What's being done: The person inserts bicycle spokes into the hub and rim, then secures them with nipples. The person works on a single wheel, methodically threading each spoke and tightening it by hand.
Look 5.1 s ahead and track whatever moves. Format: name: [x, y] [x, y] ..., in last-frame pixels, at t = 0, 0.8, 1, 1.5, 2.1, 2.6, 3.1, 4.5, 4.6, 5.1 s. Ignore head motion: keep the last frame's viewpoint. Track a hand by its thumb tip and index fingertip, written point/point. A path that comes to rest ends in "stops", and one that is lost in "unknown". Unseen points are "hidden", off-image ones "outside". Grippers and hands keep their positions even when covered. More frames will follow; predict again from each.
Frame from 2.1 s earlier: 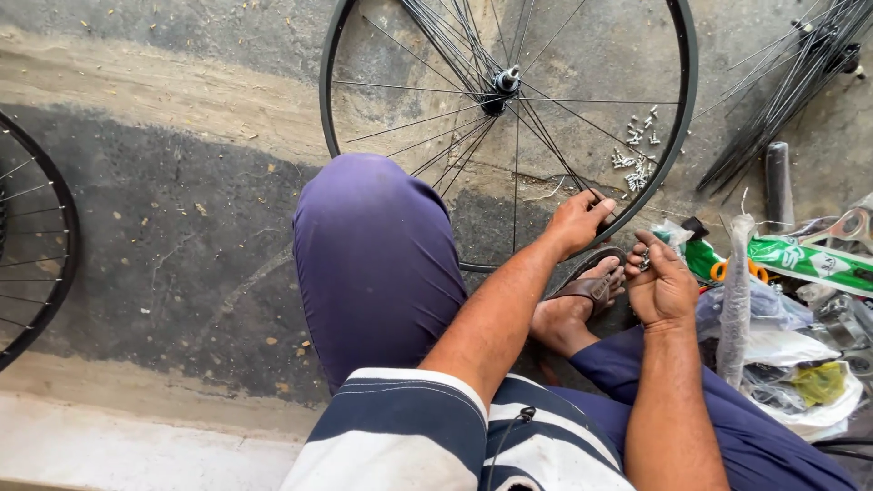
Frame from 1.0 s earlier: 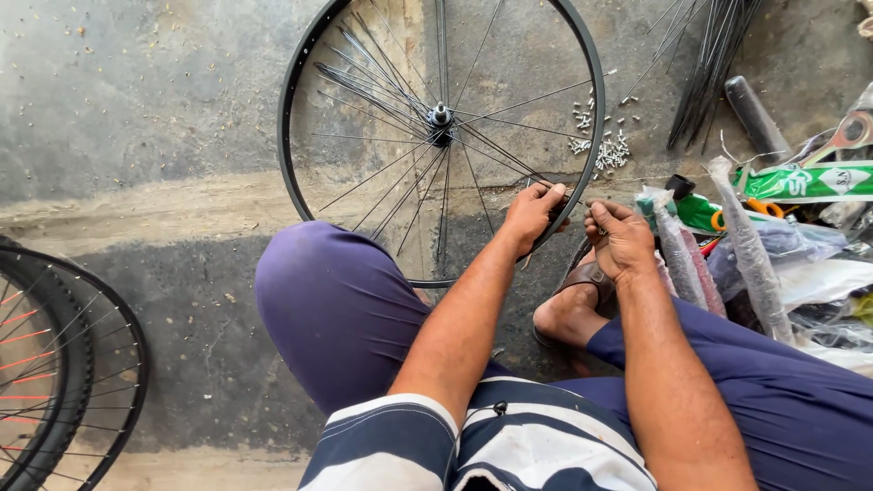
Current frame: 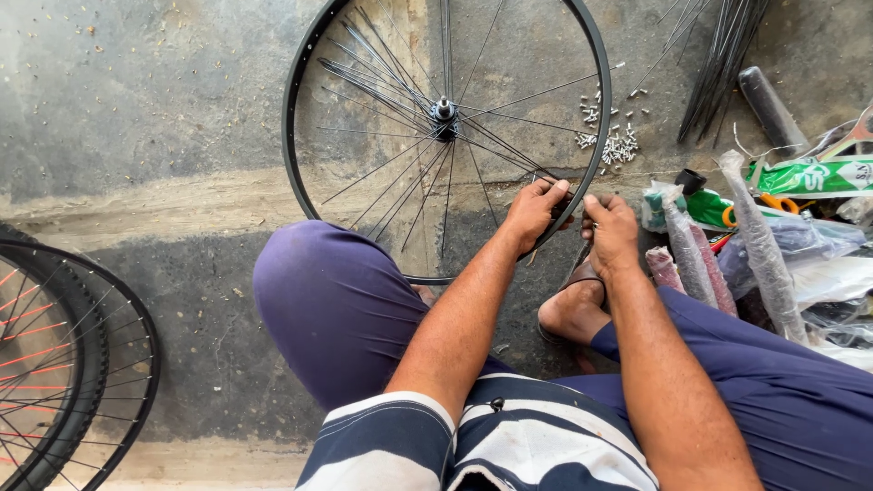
black bicycle wheel with partly laced spokes: [446, 120] [444, 120] [438, 121] [439, 122] [444, 122] [460, 110] [473, 109] [454, 116] stops
handful of small silver spoke nipples: hidden hidden hidden hidden [581, 223] [608, 210] [646, 231] [605, 239] [603, 239] [599, 234]
left hand: [564, 182]/[568, 194] [561, 183]/[565, 195] [551, 186]/[556, 198] [543, 186]/[548, 198] [541, 179]/[531, 183] [557, 224]/[553, 226] [602, 192]/[593, 201] [577, 186]/[575, 198] stops
right hand: [594, 191]/[590, 201] [592, 193]/[586, 204] [586, 197]/[572, 211] [575, 200]/[564, 217] [592, 197]/[581, 201] [612, 198]/[602, 184] [652, 213]/[647, 206] [600, 213]/[602, 208] [599, 211]/[600, 209] [606, 198]/[596, 219]

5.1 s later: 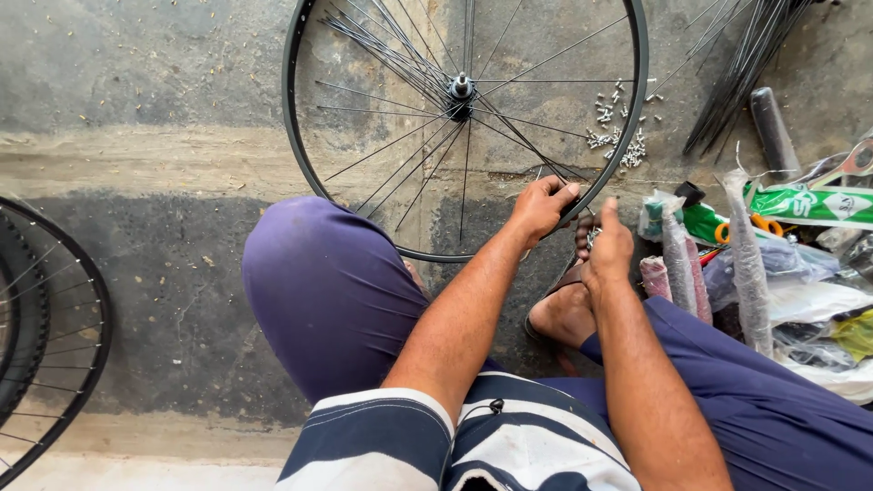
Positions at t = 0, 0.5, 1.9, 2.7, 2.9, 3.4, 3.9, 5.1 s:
black bicycle wheel with partly laced spokes: [462, 95] [464, 95] [474, 92] [477, 89] [478, 91] [474, 95] [440, 104] [465, 99]
handful of small silver spoke nipples: [593, 236] [592, 233] hidden hidden hidden hidden hidden [652, 237]
left hand: [577, 185]/[573, 199] [575, 185]/[571, 200] [565, 169]/[561, 181] [449, 127]/[448, 129] [486, 132]/[480, 138] [423, 83]/[427, 77] [388, 139]/[367, 150] [578, 189]/[576, 201]
right hand: [605, 201]/[592, 221] [602, 200]/[588, 221] [585, 198]/[580, 201] [576, 191]/[578, 195] [578, 192]/[581, 200] [576, 197]/[578, 205] [553, 180]/[555, 184] [652, 208]/[651, 207]

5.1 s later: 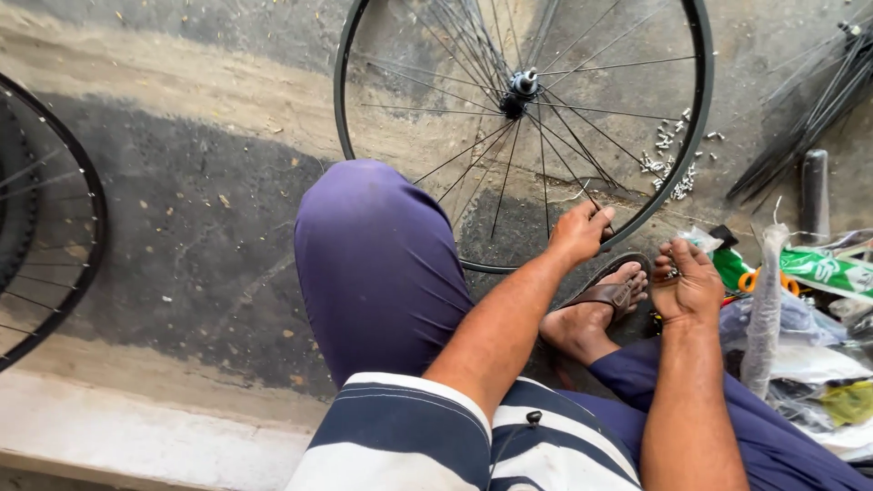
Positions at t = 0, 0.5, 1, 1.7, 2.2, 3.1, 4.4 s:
black bicycle wheel with partly laced spokes: [521, 93] [522, 92] [512, 101] [503, 100] [499, 99] [496, 94] [503, 97]
handful of small silver spoke nipples: [672, 271] [669, 272] [642, 270] [609, 264] [603, 256] hidden hidden
left hand: [613, 209]/[606, 220] [622, 205]/[613, 221] [616, 206]/[612, 218] [600, 204]/[598, 216] [591, 202]/[589, 216] [569, 195]/[567, 209] [587, 197]/[578, 206]
right hand: [680, 242]/[679, 242] [675, 246]/[671, 247] [641, 247]/[642, 241] [616, 236]/[617, 230] [610, 229]/[604, 230] [598, 217]/[581, 229] [599, 226]/[595, 223]

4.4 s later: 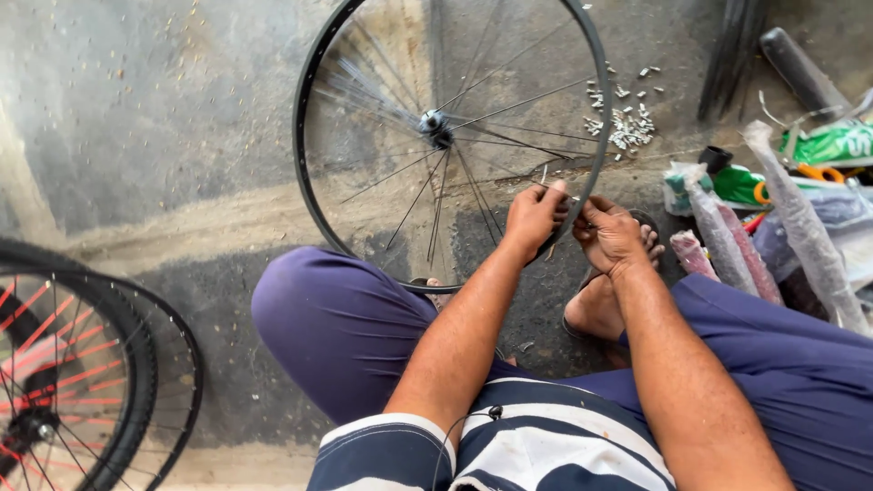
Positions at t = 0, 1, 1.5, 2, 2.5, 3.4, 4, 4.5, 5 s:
black bicycle wheel with partly laced spokes: [445, 131] [477, 107] [477, 107] [462, 118] [459, 119] [448, 119] [447, 119] [449, 119] [463, 109]
handful of small silver spoke nipples: hidden [695, 217] [684, 220] [629, 232] [619, 236] hidden hidden hidden hidden
left hand: [557, 180]/[556, 191] [617, 173]/[611, 189] [617, 172]/[611, 189] [596, 181]/[592, 192] [591, 182]/[587, 193] [564, 184]/[561, 195] [559, 181]/[559, 193] [558, 182]/[559, 193] [543, 159]/[560, 172]
right hand: [588, 200]/[583, 199] [692, 187]/[675, 189] [680, 195]/[674, 191] [624, 209]/[622, 200] [612, 207]/[612, 206] [590, 198]/[581, 211] [588, 199]/[578, 218] [590, 200]/[580, 216] [598, 202]/[590, 202]

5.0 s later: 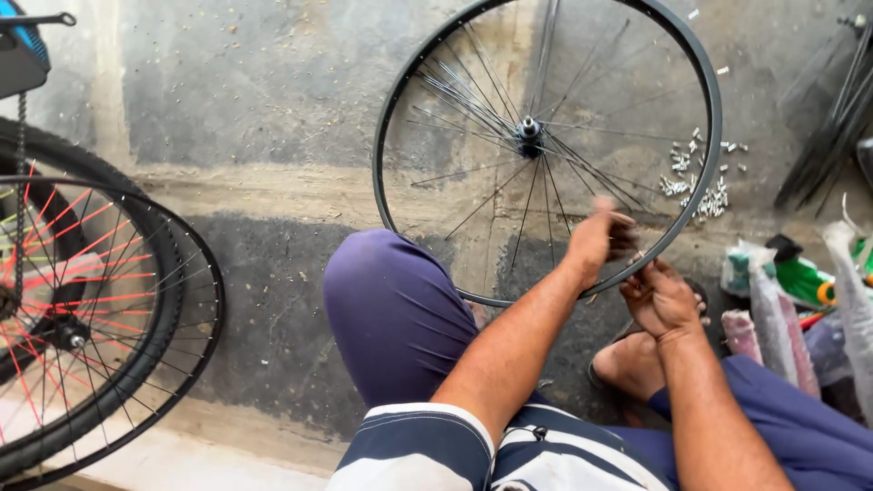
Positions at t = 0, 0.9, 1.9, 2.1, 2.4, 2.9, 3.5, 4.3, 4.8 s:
black bicycle wheel with partly laced spokes: [539, 139] [532, 149] [521, 161] [512, 173] [518, 148] [523, 147] [529, 153] [522, 145] [520, 152]
handful of small silver spoke nipples: hidden hidden hidden hidden hidden hidden [666, 271] [701, 274] [729, 276]
left hand: [607, 205]/[620, 222] [593, 148]/[562, 158] [548, 127]/[528, 119] [541, 159]/[522, 143] [546, 210]/[542, 203] [543, 207]/[528, 199] [485, 149]/[484, 149] [605, 236]/[591, 237] [641, 225]/[642, 230]
right hand: [650, 260]/[642, 258] [635, 288]/[628, 280] [639, 293]/[631, 284] [629, 290]/[620, 283] [636, 239]/[632, 236] [643, 225]/[639, 226] [656, 247]/[651, 241] [646, 217]/[642, 218] [729, 245]/[719, 243]

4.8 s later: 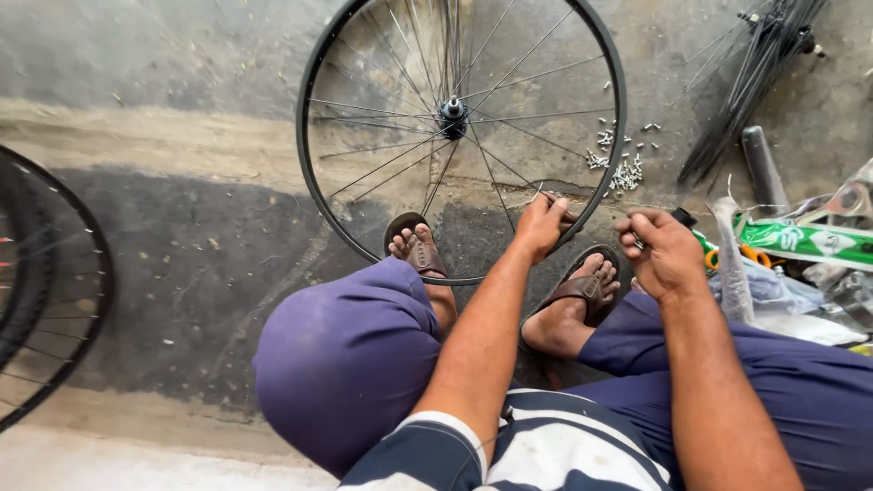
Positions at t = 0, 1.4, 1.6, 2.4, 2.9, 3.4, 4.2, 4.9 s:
handful of small silver spoke nipples: [638, 244] [599, 252] [597, 252] hidden hidden [587, 246] [621, 203] [641, 243]
left hand: [567, 196]/[567, 202] [572, 204]/[569, 215] [571, 205]/[568, 216] [570, 203]/[568, 215] [567, 201]/[565, 214] [562, 198]/[560, 207] [520, 183]/[496, 174] [592, 200]/[588, 202]
right hand: [640, 216]/[632, 214] [593, 227]/[593, 222] [590, 227]/[590, 223] [600, 211]/[588, 231] [597, 211]/[587, 225] [596, 215]/[583, 225] [615, 171]/[611, 178] [640, 216]/[633, 212]

